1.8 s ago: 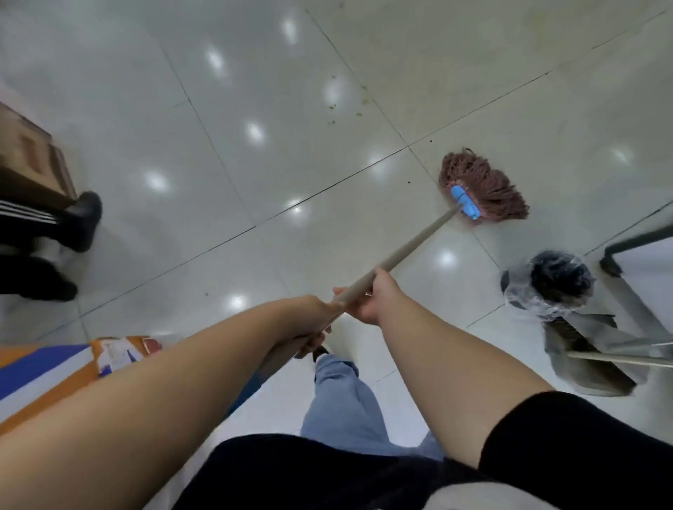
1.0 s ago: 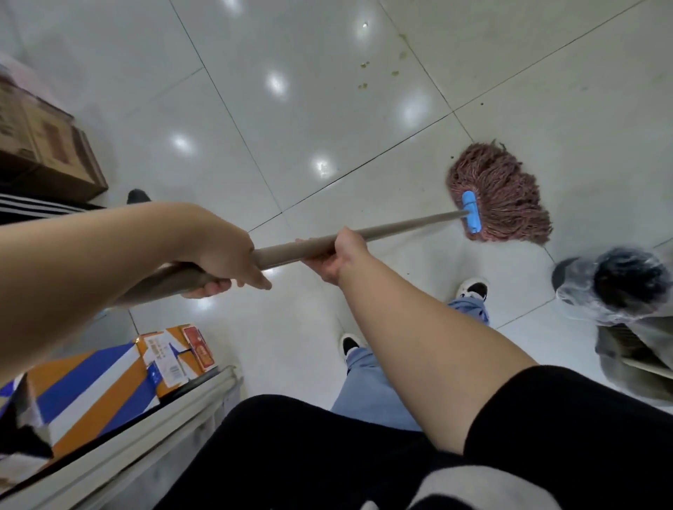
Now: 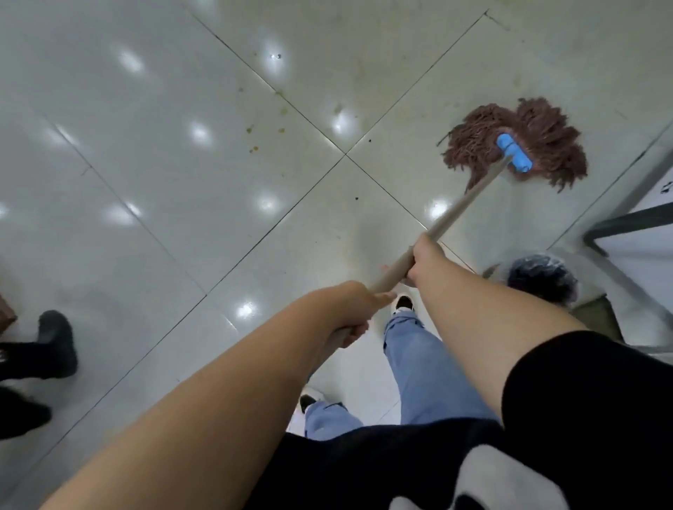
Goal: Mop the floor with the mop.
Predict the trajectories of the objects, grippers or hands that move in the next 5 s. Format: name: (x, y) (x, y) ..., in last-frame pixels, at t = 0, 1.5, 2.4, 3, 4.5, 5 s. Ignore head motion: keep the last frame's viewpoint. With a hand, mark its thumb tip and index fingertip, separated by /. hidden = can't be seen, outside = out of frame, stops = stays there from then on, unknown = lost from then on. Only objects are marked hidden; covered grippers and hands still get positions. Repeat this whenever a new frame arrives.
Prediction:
string mop with reddish-brown head and blue grip: (442, 226) (449, 200) outside outside outside outside
left hand: (393, 292)/(368, 317) (414, 251)/(385, 297) outside outside outside outside
right hand: (412, 233)/(404, 244) (407, 221)/(386, 237) outside outside outside outside

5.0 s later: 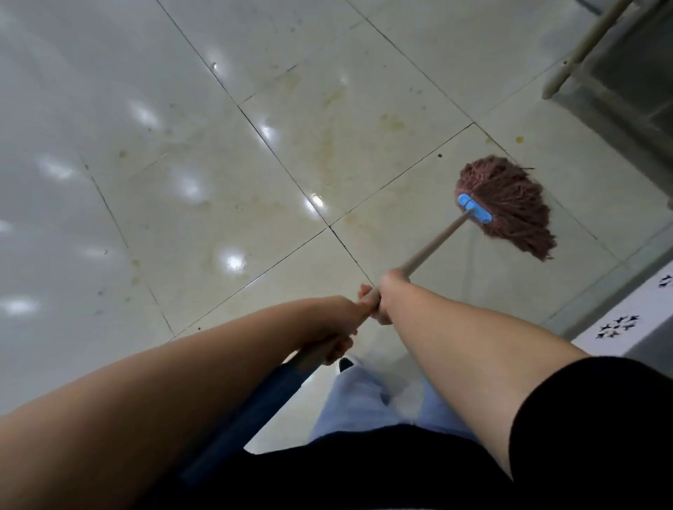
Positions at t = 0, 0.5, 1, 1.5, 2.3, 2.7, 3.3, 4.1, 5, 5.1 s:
string mop with reddish-brown head and blue grip: (417, 260) (406, 252) (514, 133) (516, 121) (470, 134) outside outside outside outside outside
left hand: (386, 291)/(356, 336) (378, 282)/(356, 329) (504, 148)/(485, 183) (505, 124)/(487, 159) (462, 71)/(488, 105) outside outside outside outside outside
right hand: (387, 277)/(371, 289) (382, 279)/(372, 281) (482, 167)/(474, 166) (474, 155)/(468, 161) (548, 54)/(489, 86) unknown

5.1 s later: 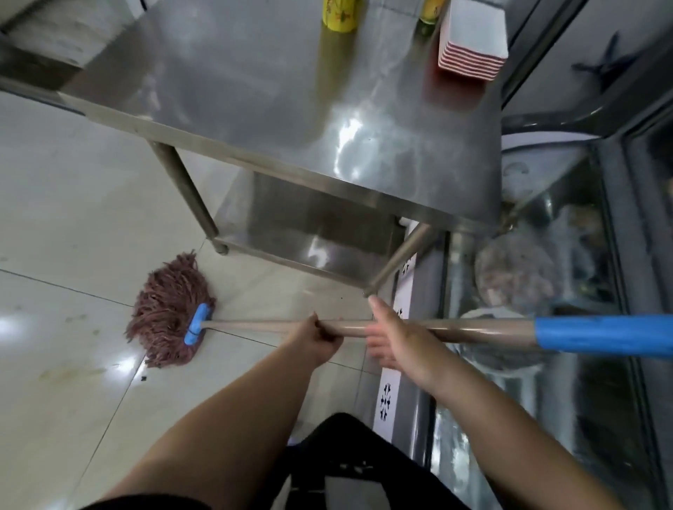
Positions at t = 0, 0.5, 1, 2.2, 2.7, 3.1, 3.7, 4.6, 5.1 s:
string mop with reddish-brown head and blue grip: (330, 328) (306, 318) (279, 321) (6, 316) (139, 439) (139, 494) outside outside outside
left hand: (320, 312)/(338, 320) (297, 306)/(311, 309) (279, 311)/(290, 309) (22, 346)/(68, 349) outside outside outside/(22, 399) outside unknown
right hand: (358, 288)/(353, 344) (372, 308)/(397, 324) (337, 310)/(371, 319) (42, 346)/(45, 356) (158, 467)/(165, 474) (177, 498)/(182, 504) outside outside unknown

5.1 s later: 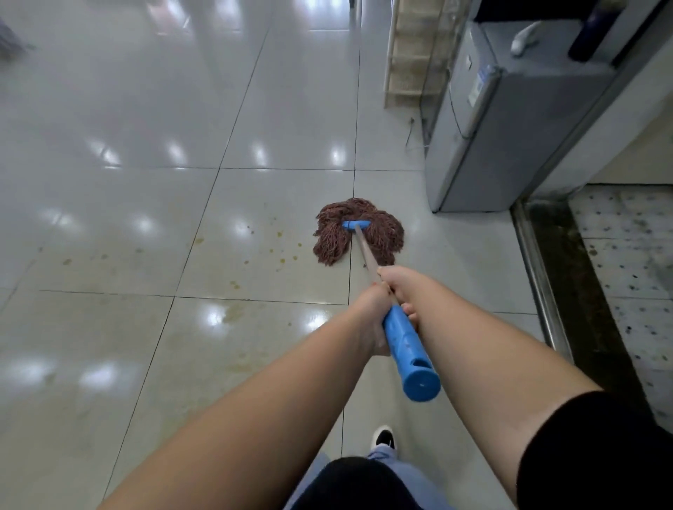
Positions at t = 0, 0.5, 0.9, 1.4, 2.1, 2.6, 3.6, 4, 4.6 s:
string mop with reddish-brown head and blue grip: (349, 273) (378, 127) outside outside outside outside outside outside outside

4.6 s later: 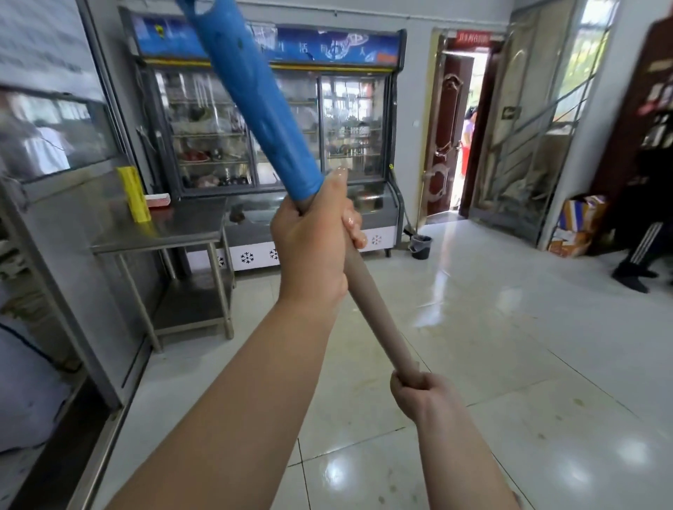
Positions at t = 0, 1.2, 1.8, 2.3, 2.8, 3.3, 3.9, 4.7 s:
string mop with reddish-brown head and blue grip: (402, 360) outside outside outside outside outside (385, 499) (546, 459)
left hand: (346, 172)/(337, 193) (98, 442)/(91, 468) outside outside outside outside outside (495, 472)/(483, 484)
right hand: (394, 372)/(387, 389) outside outside outside outside outside outside/(373, 509) (518, 461)/(509, 468)

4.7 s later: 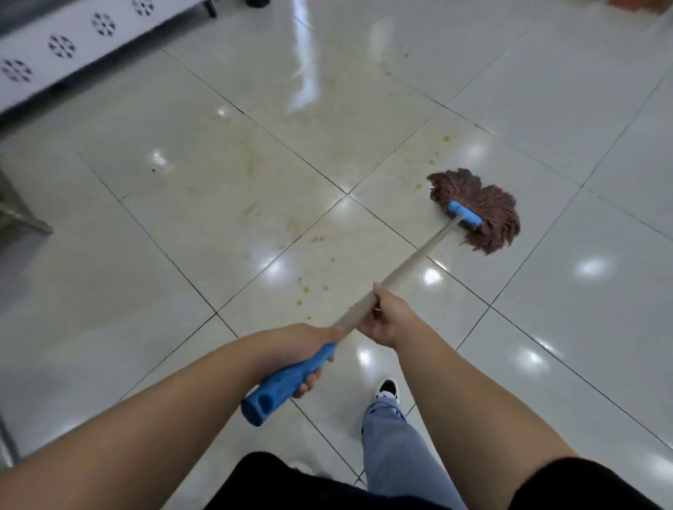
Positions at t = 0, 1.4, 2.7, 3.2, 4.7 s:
string mop with reddish-brown head and blue grip: (394, 279) (566, 228) outside outside outside
left hand: (339, 334)/(326, 361) (608, 267)/(618, 281) outside outside outside
right hand: (368, 283)/(359, 296) (549, 248)/(540, 264) outside outside outside

